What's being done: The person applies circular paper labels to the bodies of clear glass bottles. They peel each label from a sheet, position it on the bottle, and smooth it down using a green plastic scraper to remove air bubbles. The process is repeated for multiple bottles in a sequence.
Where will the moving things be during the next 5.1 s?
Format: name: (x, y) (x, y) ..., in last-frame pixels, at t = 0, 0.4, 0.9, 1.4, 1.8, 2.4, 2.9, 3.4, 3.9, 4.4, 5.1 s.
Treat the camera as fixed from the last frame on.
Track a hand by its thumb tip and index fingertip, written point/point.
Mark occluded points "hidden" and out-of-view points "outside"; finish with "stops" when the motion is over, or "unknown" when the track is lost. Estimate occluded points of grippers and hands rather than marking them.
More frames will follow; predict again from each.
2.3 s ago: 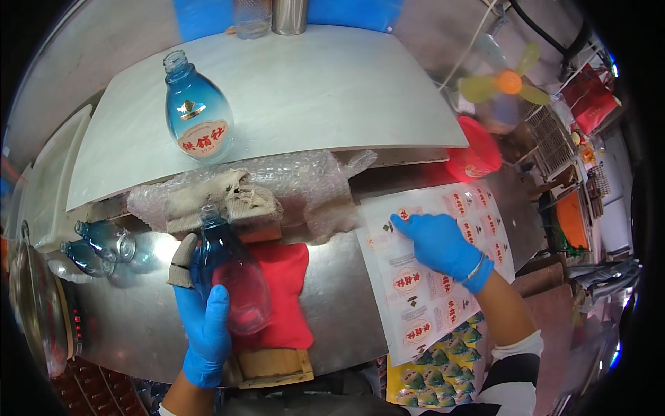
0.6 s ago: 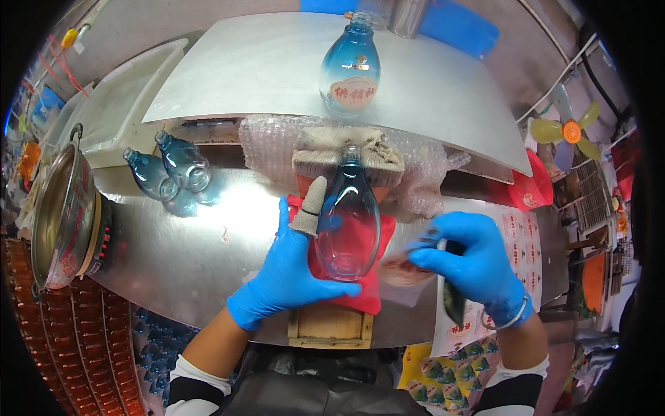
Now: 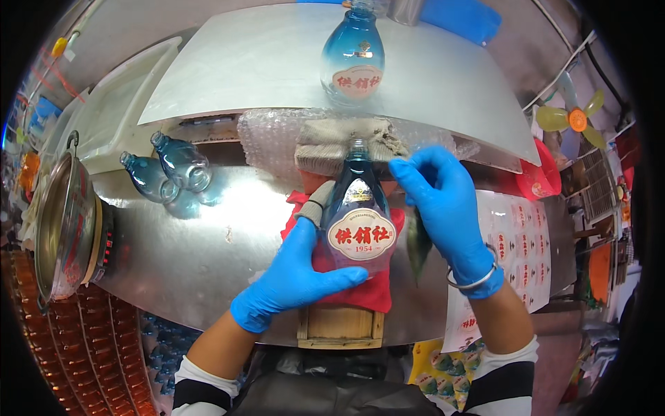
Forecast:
round label with red characters: (362, 235) (359, 235) (361, 225) (363, 220) (362, 220) (364, 221) (362, 221) (369, 220) (365, 224) (346, 230) (362, 242)
green plastic scraper: (418, 242) (378, 314) (397, 299) (394, 305) (397, 305) (399, 278) (389, 278) (335, 291) (355, 292) (381, 280) (383, 325)
left hand: (358, 262)/(332, 187) (351, 187)/(359, 186) (334, 205)/(343, 179) (345, 260)/(330, 184) (345, 260)/(328, 185) (348, 259)/(324, 187) (346, 260)/(324, 182) (356, 267)/(320, 185) (348, 270)/(321, 189) (346, 278)/(314, 191) (369, 193)/(363, 194)
right hand: (393, 169)/(407, 174) (356, 264)/(387, 256) (378, 249)/(389, 248) (376, 252)/(392, 247) (378, 249)/(392, 245) (415, 274)/(419, 264) (402, 266)/(406, 270) (343, 314)/(330, 310) (358, 328)/(343, 315) (397, 300)/(385, 303) (406, 334)/(388, 332)

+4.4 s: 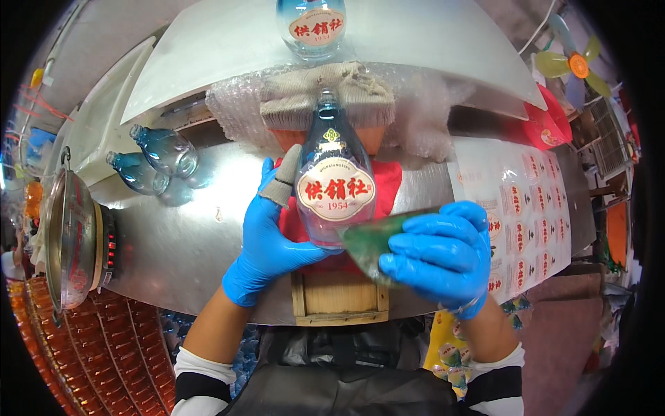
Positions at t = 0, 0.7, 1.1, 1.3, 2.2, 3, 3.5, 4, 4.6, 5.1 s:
round label with red characters: (335, 190) (350, 200) (338, 189) (335, 184) (342, 176) (344, 196) stops
green plastic scraper: (376, 242) (382, 295) (403, 261) (387, 272) (413, 231) (355, 247) (363, 130) (397, 87) (410, 243) (404, 243)
left hand: (339, 244)/(297, 153) (347, 142)/(348, 149) (313, 132)/(331, 138) (305, 200)/(298, 149) (314, 212)/(305, 156) (341, 124)/(357, 142) (330, 172)/(330, 149) (330, 216)/(314, 149) (317, 190)/(315, 144) (313, 182)/(318, 152)
right hand: (399, 265)/(381, 268) (411, 305)/(387, 304) (407, 214)/(399, 226) (365, 214)/(383, 218) (404, 191)/(404, 189) (384, 272)/(359, 274) (347, 147)/(353, 120) (411, 59)/(406, 68) (366, 187)/(385, 188) (356, 183)/(381, 186)

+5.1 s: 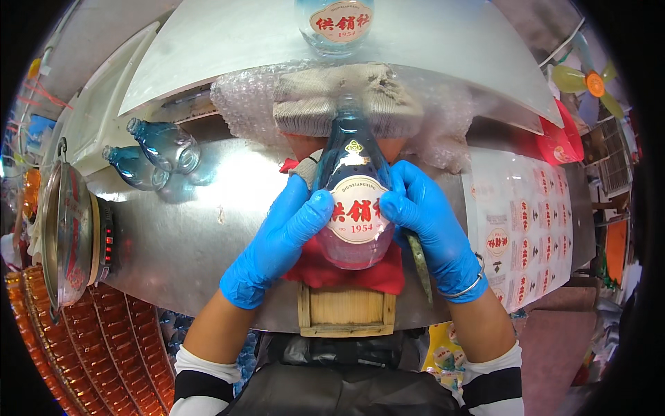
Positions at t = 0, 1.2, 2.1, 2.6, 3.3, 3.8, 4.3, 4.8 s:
blue-tinted glass bottle: (354, 194) (356, 190) (358, 191) (358, 191) (366, 186) (364, 190) (352, 186) (351, 187)
round label with red characters: (359, 210) (359, 205) (360, 205) (360, 206) (382, 201) (373, 201) (352, 198) (347, 200)
green plastic scraper: (418, 262) (420, 261) (416, 200) (437, 202) (455, 137) (378, 288) (384, 255) (419, 252)
left hand: (327, 194)/(330, 156) (370, 260)/(325, 176) (372, 267)/(312, 190) (374, 271)/(314, 163) (386, 265)/(347, 178) (377, 258)/(291, 161) (356, 261)/(308, 173) (345, 263)/(293, 157)
right hand: (373, 197)/(397, 199) (387, 187)/(389, 201) (420, 179)/(428, 178) (445, 187)/(450, 179) (447, 148)/(446, 114) (400, 304)/(370, 306) (402, 275)/(386, 284) (432, 265)/(422, 271)

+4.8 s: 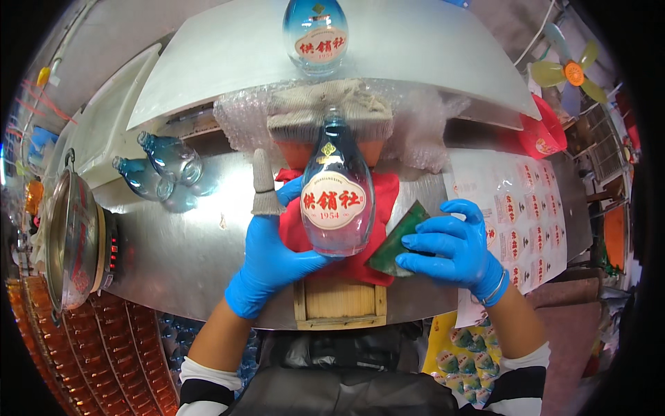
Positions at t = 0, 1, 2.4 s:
green plastic scraper: (402, 244) (409, 320) hidden
left hand: (335, 259)/(284, 165) (183, 150)/(256, 116) (407, 259)/(427, 223)
right hand: (417, 256)/(405, 261) (360, 260)/(359, 231) (457, 376)/(454, 372)

